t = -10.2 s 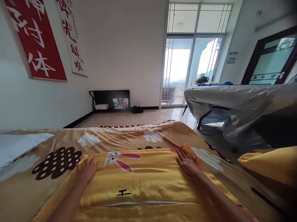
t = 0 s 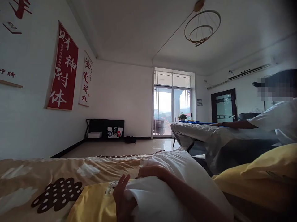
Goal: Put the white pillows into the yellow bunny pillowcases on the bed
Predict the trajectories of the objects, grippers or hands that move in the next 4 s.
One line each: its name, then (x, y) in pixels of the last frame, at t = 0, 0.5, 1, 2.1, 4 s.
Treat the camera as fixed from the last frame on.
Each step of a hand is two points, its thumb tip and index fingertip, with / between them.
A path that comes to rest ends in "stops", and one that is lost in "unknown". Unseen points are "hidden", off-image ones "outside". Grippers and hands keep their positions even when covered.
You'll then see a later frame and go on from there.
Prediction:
yellow bunny pillowcase: (95, 204) (95, 204) (95, 204) (95, 204) outside
white pillow: (174, 185) (172, 187) (175, 195) (174, 198) (179, 206)
left hand: (130, 192)/(127, 180) (128, 195)/(133, 192) (137, 216)/(143, 214) (134, 199)/(136, 197) outside

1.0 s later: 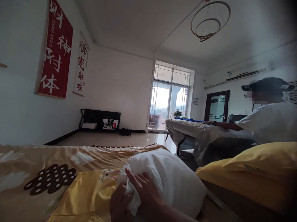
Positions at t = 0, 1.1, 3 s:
yellow bunny pillowcase: (90, 199) (90, 199) (95, 219)
white pillow: (165, 182) (164, 184) (167, 191)
left hand: (128, 199)/(134, 197) (127, 185)/(128, 183) (126, 212)/(125, 207)
right hand: (128, 201)/(125, 170) (138, 210)/(131, 168) (139, 157)/(139, 152)

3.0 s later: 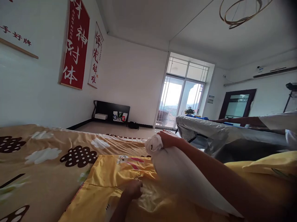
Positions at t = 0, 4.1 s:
yellow bunny pillowcase: (123, 191) (128, 155)
left hand: (143, 191)/(142, 187) (132, 163)/(135, 164)

